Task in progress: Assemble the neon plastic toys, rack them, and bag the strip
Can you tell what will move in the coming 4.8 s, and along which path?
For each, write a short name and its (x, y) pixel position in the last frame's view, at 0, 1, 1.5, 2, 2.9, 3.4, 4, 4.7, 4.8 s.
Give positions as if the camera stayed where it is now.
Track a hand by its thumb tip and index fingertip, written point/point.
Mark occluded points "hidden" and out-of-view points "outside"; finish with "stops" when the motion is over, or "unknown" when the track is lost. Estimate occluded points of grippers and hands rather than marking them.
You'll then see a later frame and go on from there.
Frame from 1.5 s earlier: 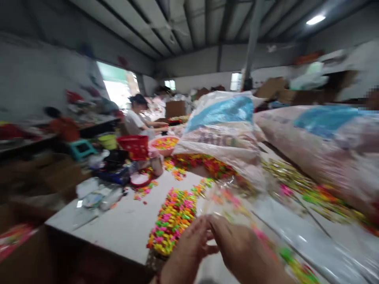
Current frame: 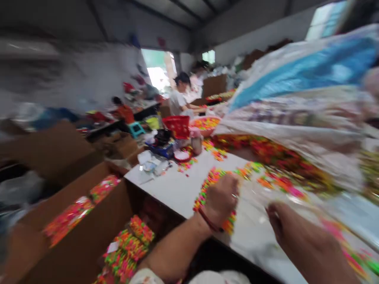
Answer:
clear plastic bag: (255, 201) (231, 158) (229, 164) (228, 162) (224, 167) (231, 171) (231, 170) (228, 175) (228, 176)
racked strip of neon toys: (214, 197) (214, 197) (218, 198) (222, 201) (226, 210) (227, 214) stops
left hand: (237, 188)/(240, 190) (214, 155)/(213, 161) (213, 165)/(210, 168) (214, 176)/(211, 179) (216, 184)/(211, 183) (213, 190)/(212, 191) (215, 178)/(214, 180) (208, 195)/(210, 196) (207, 196)/(210, 196)
right hand: (277, 218)/(281, 224) (252, 172)/(252, 174) unknown

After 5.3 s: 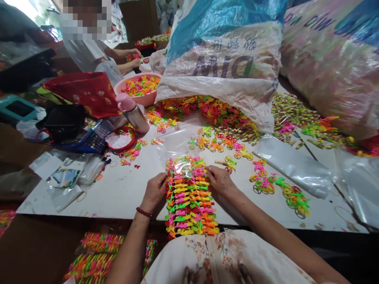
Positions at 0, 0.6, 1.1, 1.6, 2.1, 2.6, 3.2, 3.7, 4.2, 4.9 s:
clear plastic bag: (184, 150) (188, 173) (192, 188) (183, 177) (182, 157) (181, 153) (179, 154) (184, 153) stops
racked strip of neon toys: (189, 197) (191, 197) (194, 197) (185, 184) (183, 162) (182, 158) (179, 158) (185, 157) (181, 153) (183, 154)
left hand: (170, 178)/(173, 181) (169, 200)/(174, 197) (169, 230)/(177, 218) (187, 216)/(164, 183) (192, 188)/(171, 163) (195, 179)/(176, 158) (195, 177)/(175, 157) (192, 175)/(167, 158) (177, 177)/(163, 157) (127, 140)/(120, 138)
right hand: (206, 171)/(205, 177) (215, 198)/(214, 204) (222, 222)/(229, 231) unknown

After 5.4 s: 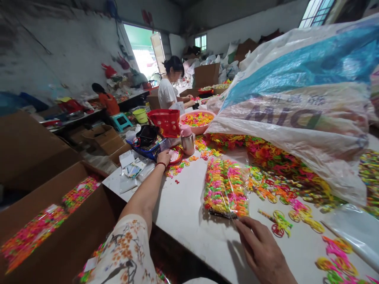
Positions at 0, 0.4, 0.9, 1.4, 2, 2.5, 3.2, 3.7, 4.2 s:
clear plastic bag: (226, 185) (227, 185) (227, 182) (229, 178) (227, 181) (224, 182) (205, 165) (138, 233) outside
racked strip of neon toys: (226, 188) (227, 189) (226, 186) (228, 181) (227, 185) (223, 186) (207, 175) (139, 245) outside
small white paper label: hidden hidden (203, 194) (217, 188) (219, 189) (218, 186) hidden hidden hidden
left hand: (172, 153)/(171, 154) (171, 150)/(170, 151) (199, 188)/(197, 189) (226, 197)/(226, 201) (215, 191)/(211, 186) (199, 193)/(200, 191) (180, 120)/(177, 124) (81, 185)/(95, 203) outside
right hand: (243, 233)/(234, 221) (240, 233)/(235, 218) (237, 210)/(233, 207) (233, 195)/(234, 202) (232, 221)/(225, 211) (243, 210)/(236, 202) (246, 115)/(239, 120) unknown

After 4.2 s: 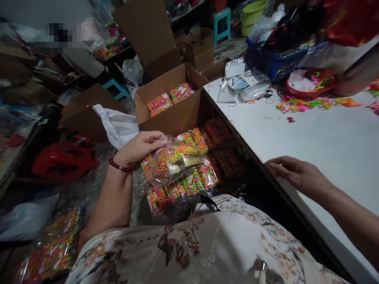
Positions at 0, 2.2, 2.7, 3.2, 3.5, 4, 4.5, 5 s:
right hand: (269, 164)/(269, 166) (271, 172)/(266, 169) outside outside outside outside outside unknown

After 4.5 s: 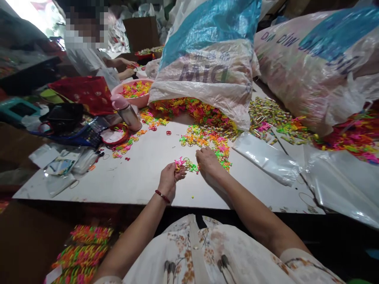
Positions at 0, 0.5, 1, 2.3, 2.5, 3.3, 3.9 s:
pink toy bicycle: (179, 166) (173, 155) (173, 155) (174, 154) (169, 155) (161, 162) (160, 160)
yellow-green toy bicycle with gold stick: (200, 162) (237, 156) (260, 178) (260, 178) (260, 178) (260, 178) hidden
left hand: (176, 160)/(180, 165) (192, 197)/(196, 191) (173, 182)/(179, 180) (173, 156)/(172, 157) (171, 157)/(166, 155) (163, 159)/(162, 162) (164, 161)/(162, 160)
right hand: (199, 157)/(197, 157) (246, 163)/(248, 161) (231, 175)/(236, 162) (193, 143)/(190, 141) (188, 137)/(189, 140) (192, 139)/(192, 140) (243, 152)/(243, 150)

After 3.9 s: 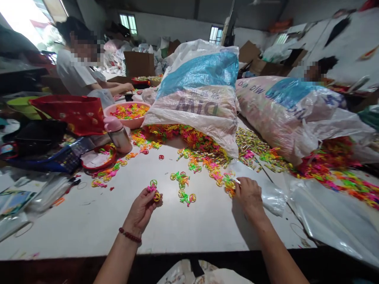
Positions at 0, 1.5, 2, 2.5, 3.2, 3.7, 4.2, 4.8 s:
pink toy bicycle: (154, 191) (154, 191) (154, 191) (155, 192) (157, 192) (180, 207) (180, 213) (174, 194)
orange toy bicycle with gold stick: hidden (198, 154) (180, 151) (205, 166) (254, 194) (227, 201) (243, 192) (240, 190)
left hand: (157, 192)/(155, 190) (156, 191)/(155, 191) (156, 190)/(155, 191) (155, 190)/(154, 191) (155, 192)/(154, 192) (178, 204)/(172, 203) (180, 211)/(176, 211) (177, 192)/(173, 194)
right hand: (237, 182)/(236, 179) (193, 158)/(194, 160) (176, 153)/(178, 156) unknown

